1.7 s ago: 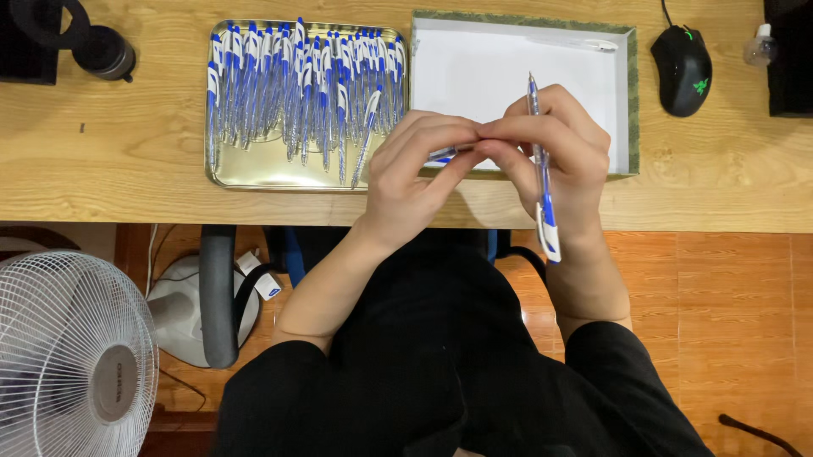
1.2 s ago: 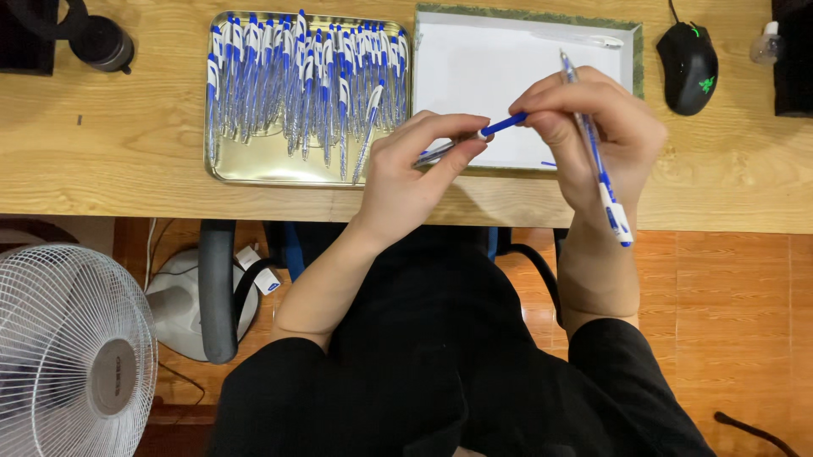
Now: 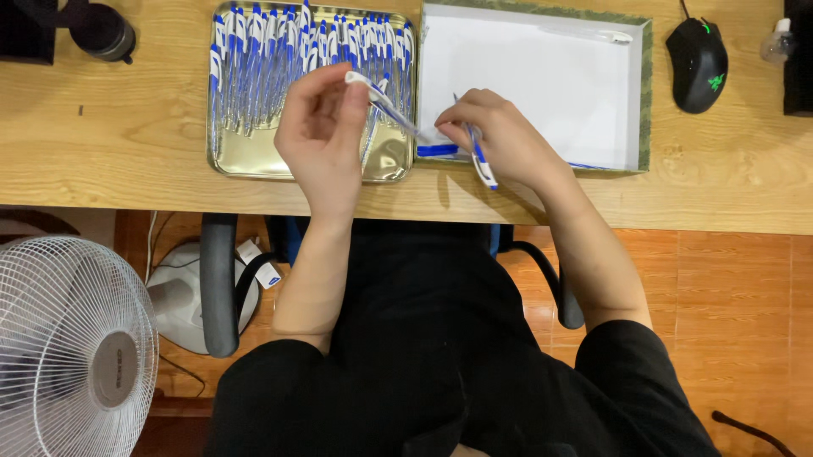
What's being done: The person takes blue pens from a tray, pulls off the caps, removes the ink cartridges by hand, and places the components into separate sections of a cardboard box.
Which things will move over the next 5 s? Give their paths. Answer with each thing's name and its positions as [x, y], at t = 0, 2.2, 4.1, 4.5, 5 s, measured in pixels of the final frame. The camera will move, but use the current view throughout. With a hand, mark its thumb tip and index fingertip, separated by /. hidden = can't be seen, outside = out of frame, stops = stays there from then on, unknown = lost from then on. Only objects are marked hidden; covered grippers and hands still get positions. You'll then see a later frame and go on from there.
blue and white pen: [475, 146] hidden [654, 63] [634, 68] [557, 86]
clear pen barrel with white clip: [385, 107] hidden [592, 39] stops
blue ink cartridge: hidden [392, 102] [613, 165] [592, 163] [592, 163]
left hand: [361, 85]/[347, 70] [396, 127]/[400, 115] [604, 157]/[586, 162] [440, 73]/[443, 70] [358, 97]/[365, 76]

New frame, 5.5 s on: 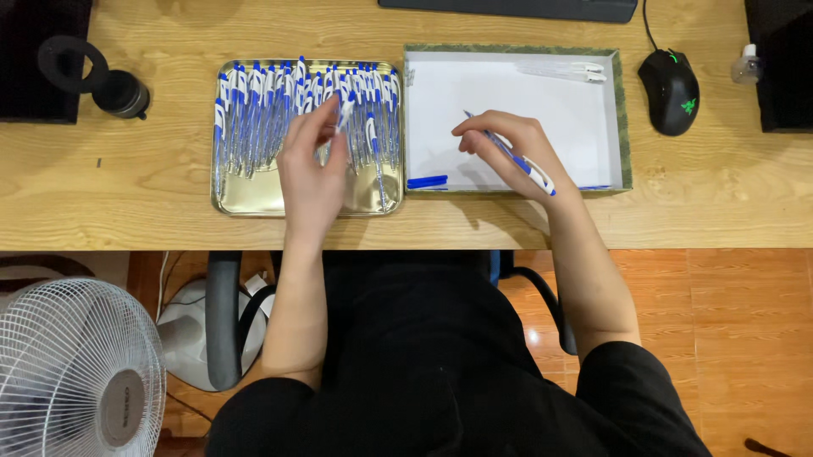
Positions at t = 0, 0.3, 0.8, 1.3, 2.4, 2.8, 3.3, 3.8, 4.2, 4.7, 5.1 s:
blue and white pen: [511, 154] [456, 194] [475, 194] [474, 193] [483, 215] [494, 211] [513, 199] [463, 168] [454, 182] [459, 211] [487, 171]
clear pen with white clip: [343, 117] [394, 153] [399, 158] [385, 156] [406, 185] [438, 190] [433, 224] [380, 214] [368, 198] [410, 161] [465, 121]
blue pen plunger cap: [351, 96] [366, 133] [353, 139] [348, 141] [397, 148] [442, 179] [458, 189] [437, 181] [423, 175] hidden hidden
left hand: [344, 139]/[341, 102] [405, 158]/[379, 133] [360, 144]/[379, 113] [351, 150]/[360, 128] [401, 165]/[399, 143] [438, 188]/[443, 175] [448, 196]/[458, 200] [386, 172]/[390, 171] [362, 158]/[368, 158] [349, 151]/[353, 143] [424, 174]/[427, 170]
right hand: [467, 134]/[454, 137] [415, 173]/[408, 158] [429, 174]/[418, 162] [417, 172]/[412, 164] [451, 164]/[434, 145] [437, 187]/[429, 178] [461, 173]/[459, 174] [427, 147]/[427, 142] [412, 166]/[406, 161] [403, 186]/[399, 159] [448, 124]/[437, 119]

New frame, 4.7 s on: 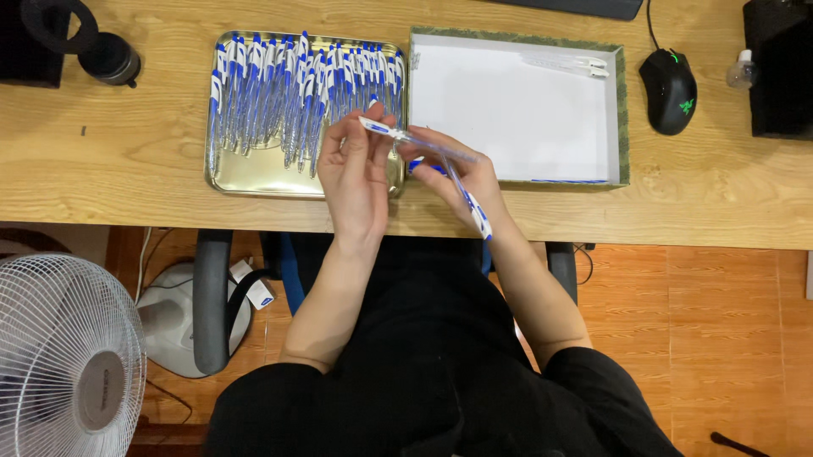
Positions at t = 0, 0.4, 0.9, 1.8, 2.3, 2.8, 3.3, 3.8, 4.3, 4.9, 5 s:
blue and white pen: [465, 193] [497, 152] [552, 93] [475, 48] [447, 42] [483, 80] [584, 82] [658, 78] [669, 96] [622, 112] [621, 118]
clear pen with white clip: [417, 141] [474, 103] [486, 63] [462, 37] [439, 32] [459, 36] [561, 78] [570, 75] stops
blue ink cartridge: hidden hidden [455, 125] [399, 119] [393, 114] [405, 116] [435, 122] [580, 145] [580, 172] stops
clear pen with white clip: [378, 125] [378, 125] [378, 125] [378, 125] [378, 125] [378, 125] [378, 125] [378, 125] [378, 125] [403, 124] [407, 123]
left hand: [355, 126]/[359, 119] [428, 156]/[431, 152] [440, 167]/[439, 150] [393, 161]/[394, 148] [387, 160]/[389, 146] [397, 163]/[399, 147] [417, 168]/[419, 155] [535, 148]/[541, 153] [556, 163]/[529, 174] [394, 117]/[367, 91] [383, 118]/[367, 94]
right hand: [410, 165]/[405, 138] [460, 102]/[448, 98] [502, 12]/[492, 18] [457, 51]/[465, 82] [430, 40]/[428, 67] [461, 50]/[464, 51] [573, 79]/[575, 61] [643, 45]/[640, 42] [650, 42]/[641, 46] [591, 78]/[584, 78] [587, 83]/[581, 83]

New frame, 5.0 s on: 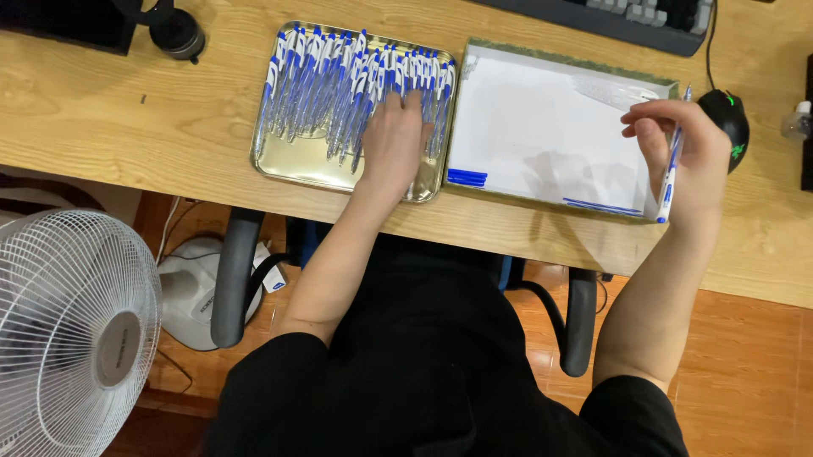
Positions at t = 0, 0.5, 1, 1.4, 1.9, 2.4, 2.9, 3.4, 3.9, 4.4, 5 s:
blue and white pen: [673, 155] [634, 225] [586, 218] [576, 214] [581, 211] [591, 218] [566, 225] [551, 200] [586, 185] [501, 179] [556, 194]
clear pen with white clip: [456, 133] [483, 134] [515, 148] [515, 150] [520, 149] [526, 158] [497, 199] [477, 190] [450, 179] [424, 168] [538, 108]
blue pen plunger cap: hidden [454, 98] [486, 125] [489, 132] [495, 141] [501, 156] [517, 196] [513, 179] [525, 164] [470, 171] hidden
left hand: [427, 124]/[415, 98] [467, 118]/[461, 97] [491, 133]/[497, 117] [498, 137]/[504, 121] [506, 145]/[511, 126] [512, 158]/[517, 141] [505, 195]/[520, 205] [498, 186]/[509, 178] [467, 169]/[476, 168] [424, 131]/[435, 128] [495, 173]/[495, 144]
right hand: [643, 115]/[636, 115] [601, 160]/[575, 139] [531, 166]/[534, 156] [529, 161]/[530, 150] [535, 159]/[533, 149] [539, 169]/[533, 159] [509, 195]/[510, 185] [526, 163]/[525, 164] [533, 148]/[530, 157] [474, 165]/[479, 162] [513, 134]/[485, 129]

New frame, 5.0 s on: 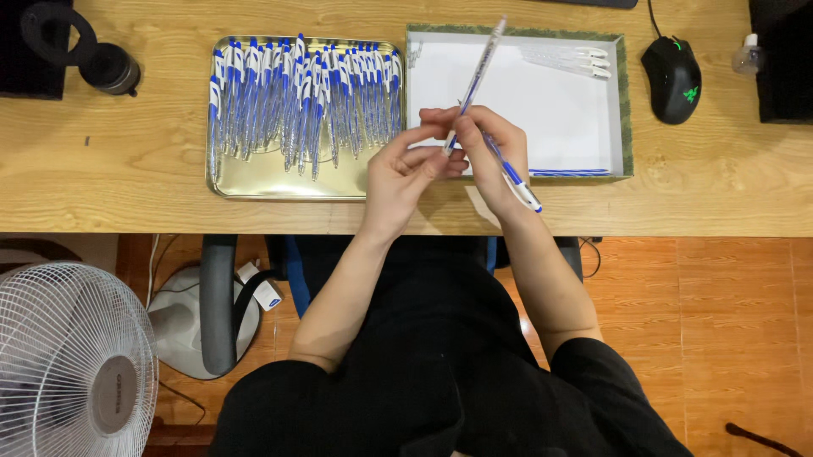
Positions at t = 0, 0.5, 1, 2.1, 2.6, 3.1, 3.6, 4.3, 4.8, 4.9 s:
blue and white pen: [506, 168] [568, 118] [535, 130] [606, 78] [629, 74] [680, 68] [685, 71] [683, 78] [685, 76] [695, 72]
clear pen with white clip: [475, 84] [516, 38] [490, 61] [574, 64] [577, 69] [560, 82] [571, 92] [582, 77] [563, 71] [563, 71]
blue ink cartridge: hidden [475, 125] [384, 146] [469, 109] [562, 119] [596, 162] [581, 167] stops
left hand: [447, 156]/[442, 127] [454, 173]/[459, 157] [437, 171]/[443, 155] [441, 184]/[446, 175] [498, 138]/[486, 151] [537, 163]/[539, 171] [522, 98]/[540, 100] [531, 89]/[548, 86] [444, 72]/[441, 52] [388, 65]/[377, 45]
right hand: [453, 114]/[427, 114] [520, 38]/[482, 43] [465, 81]/[460, 83] [615, 50]/[603, 49] [630, 37]/[632, 39] [653, 57]/[688, 31] [673, 63]/[694, 43] [673, 72]/[692, 56] [674, 72]/[695, 54] [676, 66]/[711, 44]

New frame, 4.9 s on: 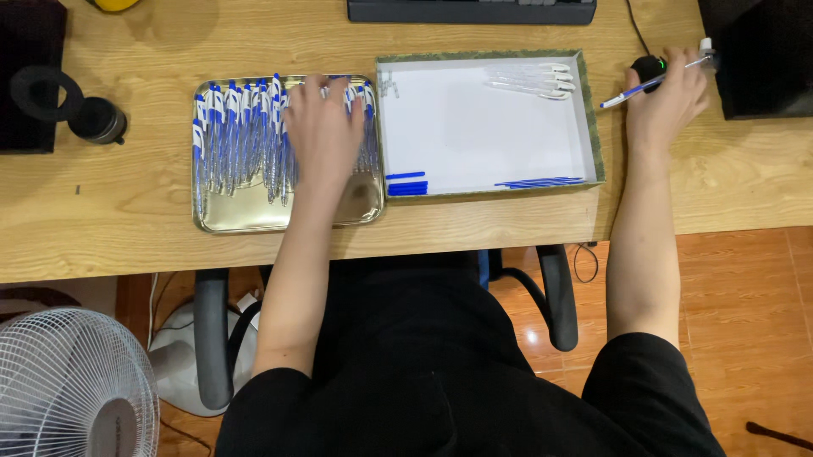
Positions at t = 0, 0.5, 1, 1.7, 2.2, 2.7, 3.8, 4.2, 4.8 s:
blue and white pen: [653, 81] [610, 119] [434, 217] [441, 232] [503, 195] [467, 222] [484, 207] [472, 220] [488, 209]
blue and white pen: hidden hidden [346, 154] [356, 171] [371, 160] [383, 163] [409, 198] [422, 203] [423, 208]
left hand: [357, 100]/[346, 83] [301, 130]/[303, 117] [326, 146]/[320, 120] [356, 167]/[316, 131] [336, 146]/[337, 126] [360, 161]/[363, 133] [417, 191]/[412, 168] [431, 211]/[432, 195] [436, 209]/[442, 197]
right hand: [634, 77]/[664, 55] [607, 81]/[604, 70] [393, 197]/[395, 166] [403, 202]/[390, 188] [473, 146]/[447, 119] [405, 185]/[405, 175] [449, 175]/[434, 156] [419, 208]/[412, 193] [444, 193]/[446, 187]

